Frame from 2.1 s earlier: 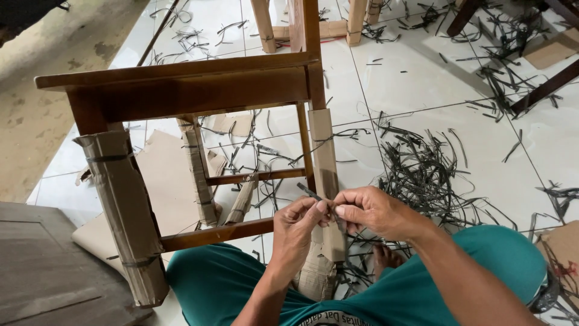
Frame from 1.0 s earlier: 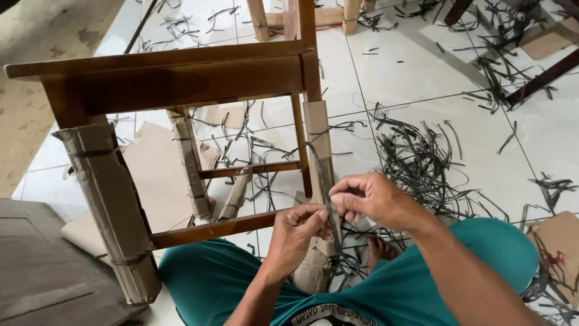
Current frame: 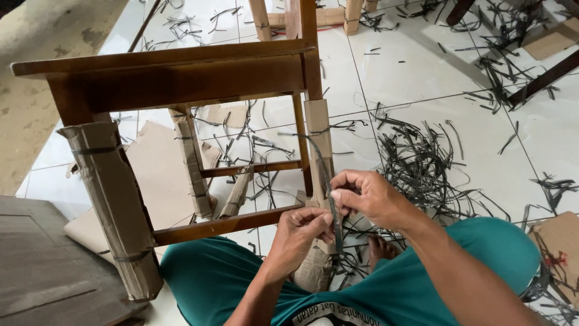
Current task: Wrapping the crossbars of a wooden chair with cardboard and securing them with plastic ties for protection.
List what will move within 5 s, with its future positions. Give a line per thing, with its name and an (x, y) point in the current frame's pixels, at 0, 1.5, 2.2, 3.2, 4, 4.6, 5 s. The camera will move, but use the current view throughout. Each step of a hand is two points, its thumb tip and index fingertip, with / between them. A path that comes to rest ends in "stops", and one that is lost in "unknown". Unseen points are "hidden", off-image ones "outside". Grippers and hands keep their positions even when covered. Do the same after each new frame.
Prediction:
black plastic tie strip: (332, 208) (327, 206) (340, 164) (342, 191) (363, 175) (372, 182) (352, 199)
left hand: (330, 219)/(337, 220) (325, 213)/(328, 210) (291, 202)/(293, 203) (299, 212)/(301, 218) (286, 239)/(286, 238) (304, 212)/(306, 215) (320, 206)/(323, 223)
right hand: (336, 198)/(330, 196) (336, 211)/(335, 212) (393, 149)/(392, 142) (386, 180)/(378, 190) (488, 127)/(476, 129) (462, 155)/(449, 153) (438, 169)/(433, 153)

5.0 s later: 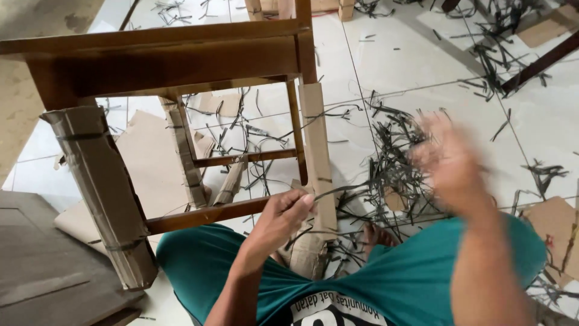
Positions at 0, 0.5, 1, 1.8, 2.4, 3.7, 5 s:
black plastic tie strip: (342, 189) (347, 182) (334, 212) (287, 168) (328, 154) (316, 195) (302, 188)
left hand: (310, 197)/(313, 214) (303, 210)/(305, 224) (287, 212)/(294, 222) (210, 160)/(227, 168) (284, 171)/(269, 130) (257, 220)/(263, 229) (256, 213)/(268, 210)
right hand: (427, 157)/(423, 141) (406, 134)/(395, 156) (441, 135)/(444, 114) (340, 179)/(350, 208) (353, 160)/(344, 180) (374, 174)/(387, 198) (361, 177)/(354, 183)

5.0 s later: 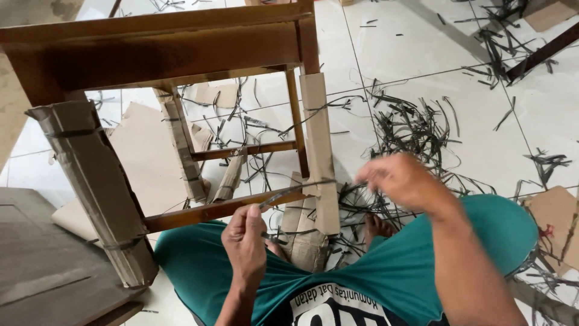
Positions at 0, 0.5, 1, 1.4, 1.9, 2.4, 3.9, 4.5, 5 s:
black plastic tie strip: (303, 186) (364, 149) (330, 222) (327, 216) (329, 233) (322, 235) (330, 230) (331, 221) (333, 224)
left hand: (256, 212)/(268, 208) (321, 228)/(322, 225) (313, 204)/(323, 214) (313, 204)/(315, 205) (317, 219)/(321, 223) (312, 216)/(320, 221) (324, 232)/(330, 234) (324, 218)/(328, 223) (322, 221)/(320, 219)
right hand: (364, 175)/(357, 181) (369, 164)/(354, 162) (339, 210)/(337, 209) (336, 207)/(337, 221) (339, 238)/(333, 238) (318, 265)/(314, 259) (338, 231)/(337, 233) (343, 228)/(337, 216) (342, 229)/(341, 224)

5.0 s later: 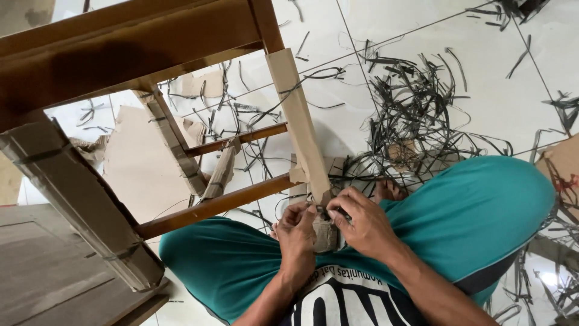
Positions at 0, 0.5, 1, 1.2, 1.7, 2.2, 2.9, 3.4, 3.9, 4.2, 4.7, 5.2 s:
black plastic tie strip: (323, 211) (322, 206) (326, 210) (326, 214) (324, 212) (309, 214) (324, 197) (338, 184) (341, 189) (336, 189) (323, 200) (315, 198)
left hand: (311, 209)/(309, 207) (318, 210)/(309, 196) (320, 214)/(309, 196) (321, 217)/(310, 198) (299, 216)/(299, 212) (289, 202)/(308, 208) (306, 209)/(317, 200) (335, 200)/(336, 187) (337, 201)/(336, 198) (334, 203)/(335, 201) (323, 200)/(321, 200) (313, 209)/(303, 184)
right hand: (332, 214)/(331, 210) (332, 213)/(328, 204) (335, 211)/(334, 203) (340, 216)/(336, 211) (348, 202)/(344, 212) (321, 196)/(323, 220) (349, 177)/(344, 191) (349, 176)/(346, 195) (355, 197)/(355, 177) (353, 192)/(341, 183) (329, 207)/(321, 184) (329, 203)/(318, 199)

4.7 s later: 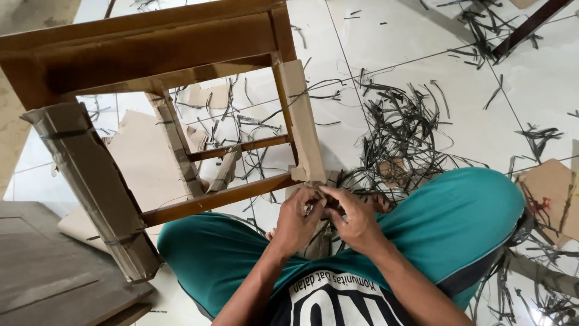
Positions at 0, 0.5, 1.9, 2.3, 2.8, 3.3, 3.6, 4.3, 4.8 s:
black plastic tie strip: (323, 199) (315, 197) (322, 197) (321, 199) (332, 208) (324, 208) (320, 211) (324, 196) (305, 200)
left hand: (324, 199)/(322, 199) (313, 208)/(305, 183) (301, 192)/(305, 211) (296, 190)/(297, 211) (315, 185)/(310, 192) (326, 200)/(312, 193) (318, 206)/(319, 203) (311, 205)/(315, 207) (302, 206)/(307, 205)
right hand: (328, 206)/(322, 184) (328, 204)/(318, 199) (347, 182)/(342, 194) (357, 194)/(357, 213) (349, 237)/(347, 243) (327, 246)/(326, 252) (318, 252)/(319, 258) (422, 249)/(429, 255) (409, 252)/(417, 255)

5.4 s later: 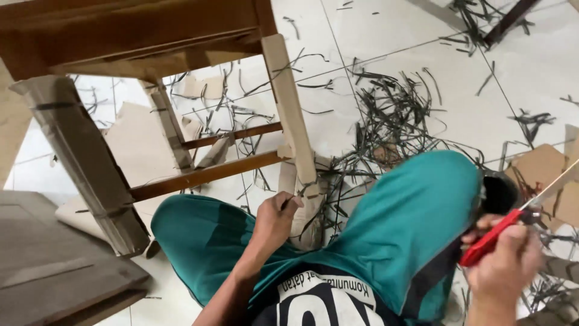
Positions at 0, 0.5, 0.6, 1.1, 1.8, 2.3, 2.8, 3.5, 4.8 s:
black plastic tie strip: (303, 192) (297, 190) (297, 186) (287, 187) (292, 196) (296, 199) (312, 145) (300, 129) (294, 133)
red-handled knife: (511, 220) (310, 202) (303, 193) (295, 198) (367, 173) (383, 175) (381, 165) stops
left hand: (297, 201)/(301, 207) (292, 197)/(293, 205) (291, 198)/(292, 205) (283, 198)/(287, 201) (271, 169)/(280, 167) (265, 162)/(281, 179) (312, 156)/(316, 153) (286, 119)/(286, 120) (281, 123)/(289, 129)
right hand: (511, 226)/(495, 223) (333, 226)/(326, 209) (322, 225)/(318, 208) (315, 227)/(310, 210) (354, 175)/(357, 177) (386, 173)/(383, 174) (317, 171)/(303, 157) (308, 122)/(303, 120) (287, 180)/(285, 175)

